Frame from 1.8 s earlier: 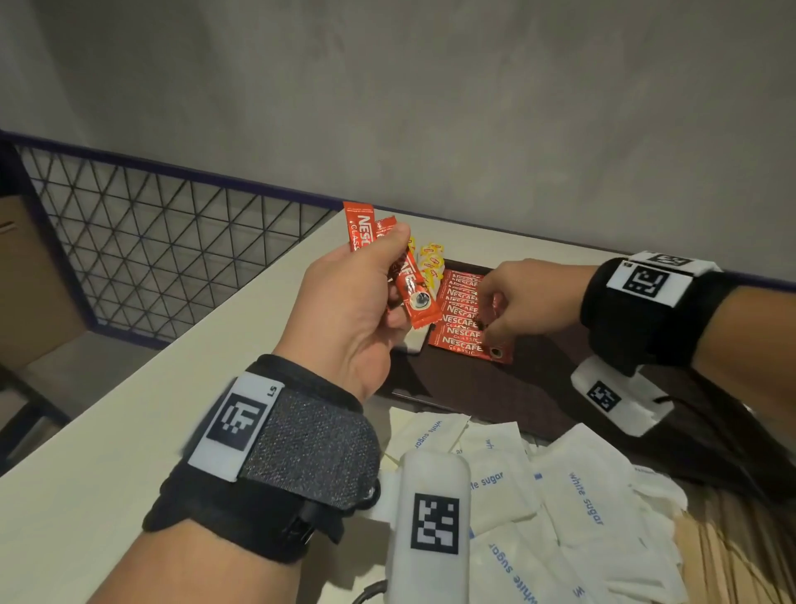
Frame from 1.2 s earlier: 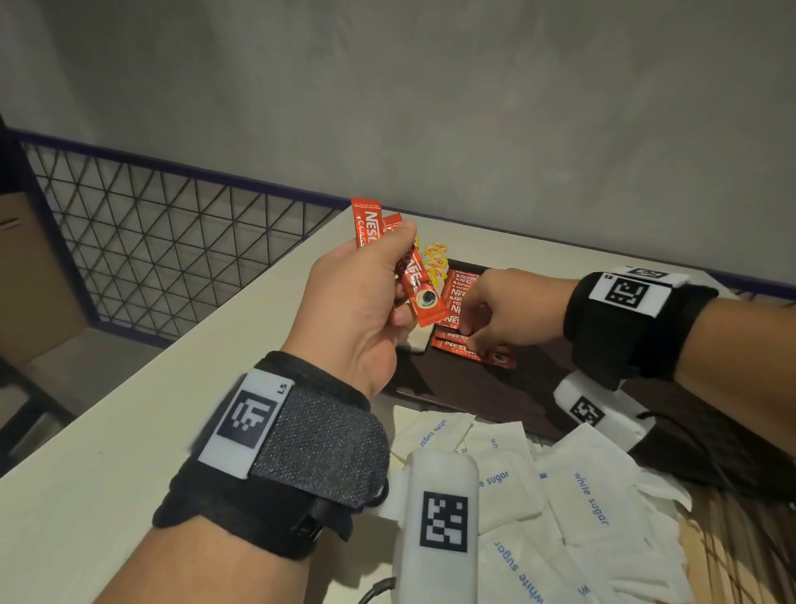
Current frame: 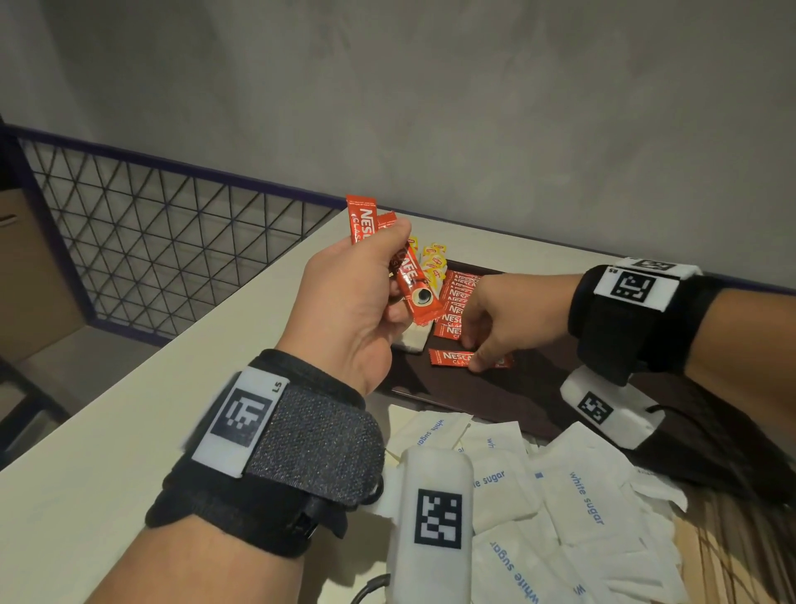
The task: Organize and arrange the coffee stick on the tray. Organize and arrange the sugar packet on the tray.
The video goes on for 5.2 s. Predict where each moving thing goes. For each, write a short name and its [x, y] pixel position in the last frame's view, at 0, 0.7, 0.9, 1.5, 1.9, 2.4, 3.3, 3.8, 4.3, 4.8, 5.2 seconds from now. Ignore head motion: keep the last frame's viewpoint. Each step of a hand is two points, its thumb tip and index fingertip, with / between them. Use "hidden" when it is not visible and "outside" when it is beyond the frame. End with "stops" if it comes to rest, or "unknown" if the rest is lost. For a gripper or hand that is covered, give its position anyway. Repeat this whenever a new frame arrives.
bunch of red Nescafe sticks: [400, 263] [408, 264] [418, 270] [431, 245] [415, 242] [439, 254] [470, 349] [468, 347] [461, 344] [481, 352] [481, 352]
red Nescafe stick: [470, 359] [469, 334] [472, 342] [472, 342] [472, 342] [472, 342] hidden hidden hidden hidden hidden
left hand: [410, 229]/[407, 250] [413, 236]/[403, 252] [420, 242]/[409, 253] [354, 233]/[377, 239] [393, 179]/[423, 163] [399, 228]/[386, 212] [389, 227]/[393, 229] [393, 226]/[393, 232] [394, 227]/[395, 230] [485, 220]/[481, 235] outside/[445, 599]
right hand: [463, 367]/[466, 349] [463, 333]/[472, 319] [463, 298]/[467, 302] [431, 255]/[432, 242] [419, 234]/[416, 230] [453, 268]/[442, 250] [463, 351]/[475, 335] [461, 338]/[467, 326] [483, 333]/[453, 338] [535, 421]/[540, 390] [574, 547]/[537, 453]

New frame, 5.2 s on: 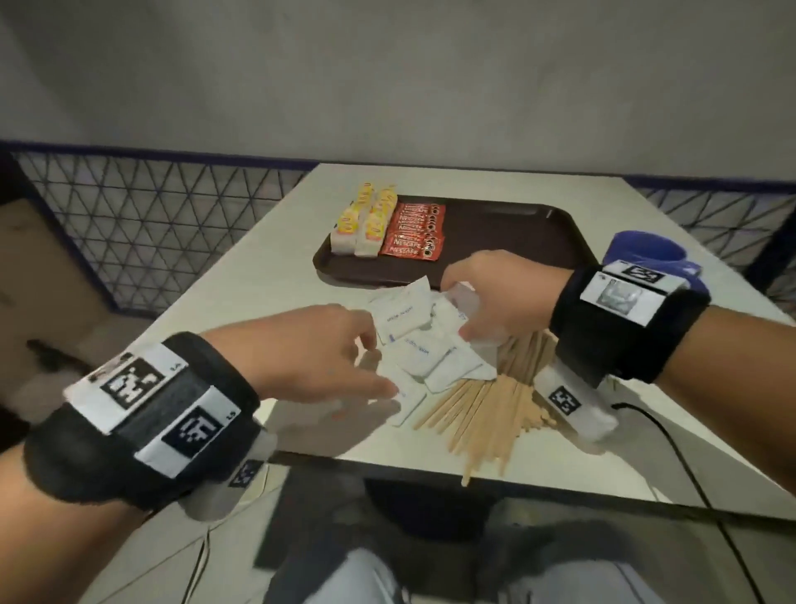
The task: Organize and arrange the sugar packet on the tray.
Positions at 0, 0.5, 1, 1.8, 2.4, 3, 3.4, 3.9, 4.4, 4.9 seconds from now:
small bunch of white sugar packets: [458, 308] [473, 288] [453, 164] [416, 197] [398, 186] [392, 186] [397, 184] [403, 188] [396, 186] [372, 189]
white sugar packet: hidden hidden hidden [464, 168] [451, 168] [471, 182] [454, 197] [449, 199] [437, 203] [460, 196]
left hand: [402, 390]/[379, 351] [384, 287]/[364, 301] [440, 152]/[474, 160] [424, 190]/[428, 179] [418, 168]/[422, 168] [413, 187]/[395, 175] [426, 194]/[408, 170] [438, 200]/[419, 178] [422, 191]/[412, 181] [384, 186]/[377, 172]
right hand: [457, 333]/[440, 293] [473, 290]/[456, 244] [477, 166]/[468, 137] [463, 171]/[471, 180] [450, 176]/[447, 173] [468, 188]/[451, 170] [452, 205]/[437, 182] [439, 190]/[450, 199] [443, 218]/[443, 212] [472, 198]/[471, 193]

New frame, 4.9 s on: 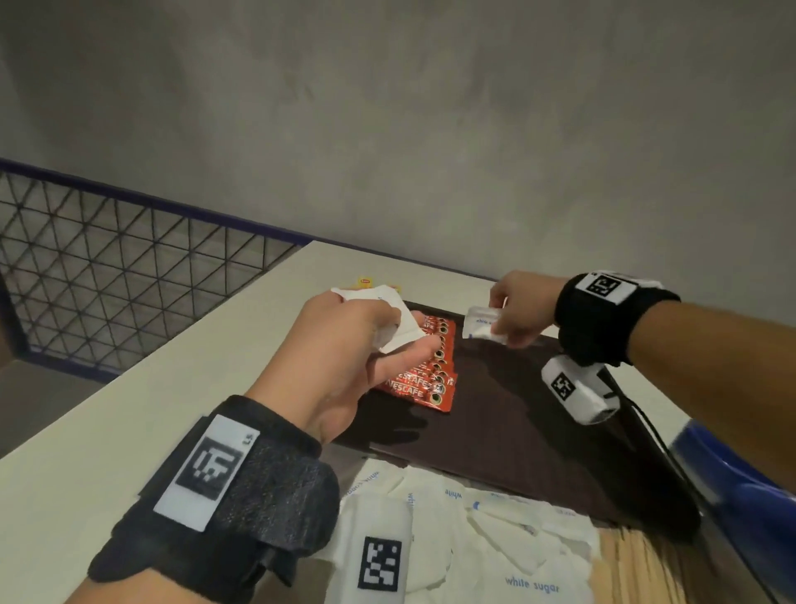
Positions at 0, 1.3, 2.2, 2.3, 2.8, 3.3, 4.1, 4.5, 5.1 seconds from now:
small bunch of white sugar packets: [384, 315] [393, 325] [435, 329] [450, 329] [451, 311] [436, 313] [481, 345] [478, 336] [485, 339]
left hand: [403, 316]/[395, 291] [413, 322]/[404, 304] [444, 340]/[436, 313] [456, 342]/[447, 319] [435, 310]/[444, 304] [431, 299]/[439, 305] [473, 325]/[478, 335] [476, 344]/[468, 315] [463, 327]/[474, 326]
right hand: [498, 328]/[495, 320] [468, 338]/[489, 329] [484, 241]/[467, 281] [470, 285]/[465, 317] [539, 280]/[551, 287] [564, 258]/[531, 274] [475, 321]/[473, 293] [501, 305]/[512, 319] [495, 324]/[487, 319]

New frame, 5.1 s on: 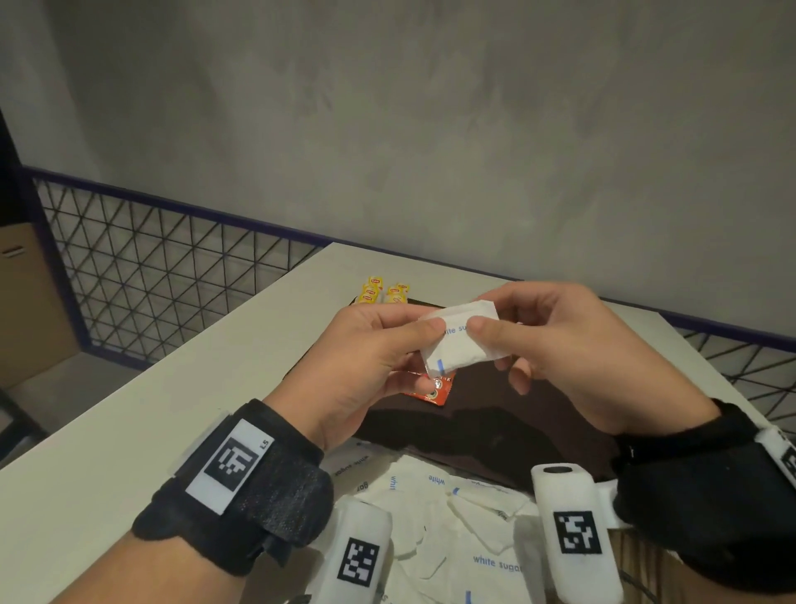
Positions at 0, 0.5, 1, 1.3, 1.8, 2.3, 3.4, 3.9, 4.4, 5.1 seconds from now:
small bunch of white sugar packets: [461, 336] [473, 349] [493, 325] [485, 327] [480, 328] [471, 339] hidden hidden hidden hidden
large bunch of white sugar packets: hidden hidden hidden hidden hidden hidden [461, 465] [471, 375] [470, 381] [457, 341]
left hand: [440, 324]/[454, 324] [451, 348]/[449, 310] [413, 298]/[413, 284] [411, 303]/[414, 295] [406, 304]/[412, 301] [392, 289]/[391, 290] [452, 310]/[458, 326] [483, 308]/[538, 355] [495, 367]/[510, 363] [472, 344]/[487, 330]
right hand: [469, 322]/[464, 317] [488, 351]/[479, 351] [516, 319]/[508, 323] [502, 325]/[493, 324] [475, 344]/[496, 307] [448, 330]/[464, 320] [437, 472]/[424, 448] [455, 370]/[451, 346] [448, 406]/[470, 385] [475, 335]/[469, 313]

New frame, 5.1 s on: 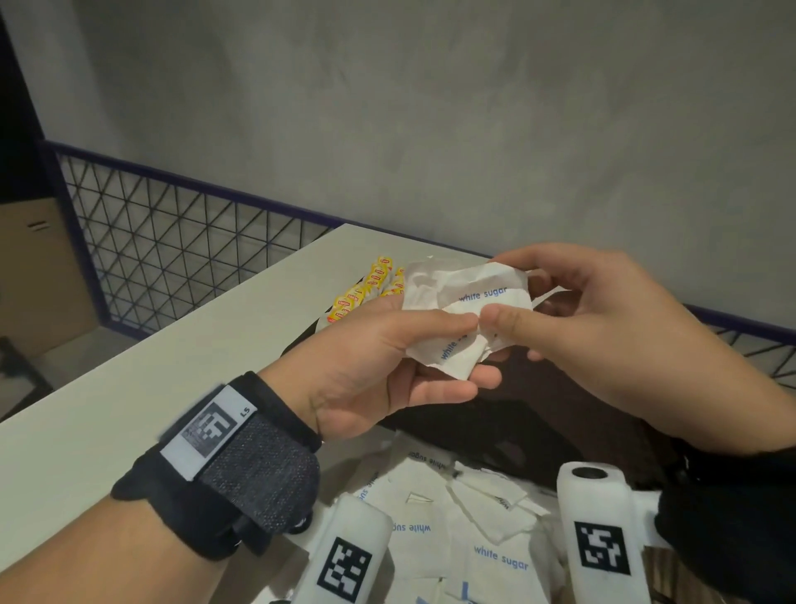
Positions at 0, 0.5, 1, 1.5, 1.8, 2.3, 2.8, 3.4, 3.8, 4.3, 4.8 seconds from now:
large bunch of white sugar packets: [463, 314] [443, 302] [423, 292] [415, 290] [407, 274] [402, 280] [411, 295] [409, 296] [407, 296] [380, 287] [380, 290]
white sugar packet: [488, 293] [545, 276] [508, 303] [511, 302] [502, 312] [504, 318] [486, 329] [484, 316] [486, 320] [513, 285] [496, 315]
left hand: [478, 317]/[497, 305] [456, 303]/[487, 298] [472, 302]/[480, 293] [451, 287]/[465, 286] [459, 297]/[461, 286] [448, 311]/[444, 289] [464, 299]/[465, 291] [468, 330]/[473, 304] [464, 315]/[468, 295] [417, 273]/[415, 277] [409, 268]/[418, 274]
right hand: [481, 306]/[476, 283] [540, 276]/[534, 246] [503, 309]/[502, 273] [510, 305]/[510, 294] [502, 326]/[486, 303] [510, 338]/[489, 266] [471, 318]/[490, 338] [474, 339]/[481, 306] [478, 327]/[477, 320] [517, 287]/[517, 283] [507, 321]/[504, 314]

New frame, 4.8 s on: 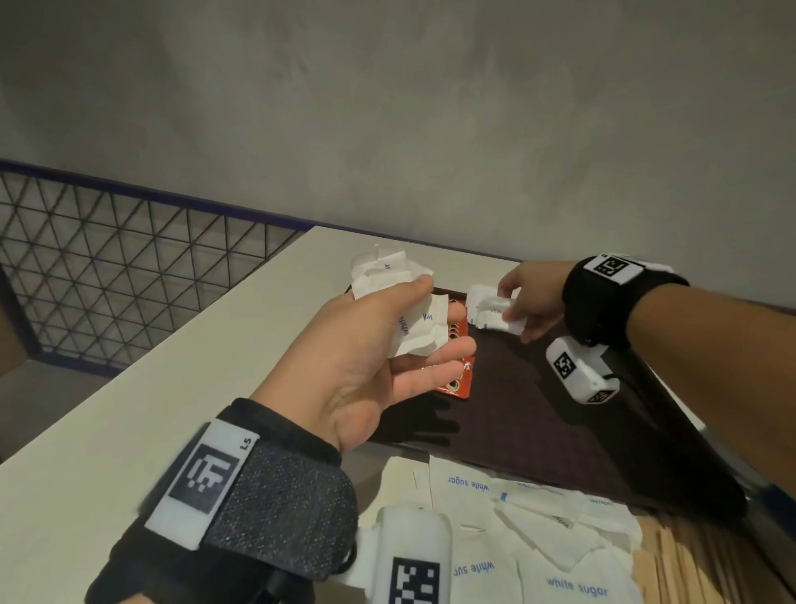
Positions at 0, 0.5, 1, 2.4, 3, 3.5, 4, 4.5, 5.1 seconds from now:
large bunch of white sugar packets: [399, 303] [404, 301] [410, 305] [463, 302] [468, 303] [433, 307] [419, 288] [443, 291] [419, 285]
white sugar packet: hidden hidden hidden [520, 337] [625, 334] [561, 304] [548, 336] [531, 352] [511, 321]
left hand: [435, 276]/[437, 282] [442, 279]/[445, 284] [429, 286]/[436, 282] [508, 337]/[522, 311] [531, 324]/[520, 312] [497, 280]/[499, 309] [478, 329]/[475, 312] [520, 297]/[494, 298] [484, 309]/[460, 290]
right hand: [510, 318]/[505, 311] [490, 340]/[508, 316] [485, 338]/[501, 304] [524, 321]/[555, 346] [586, 290]/[601, 306] [550, 313]/[555, 232] [553, 352]/[534, 330] [511, 337]/[509, 325] [509, 325]/[502, 325]

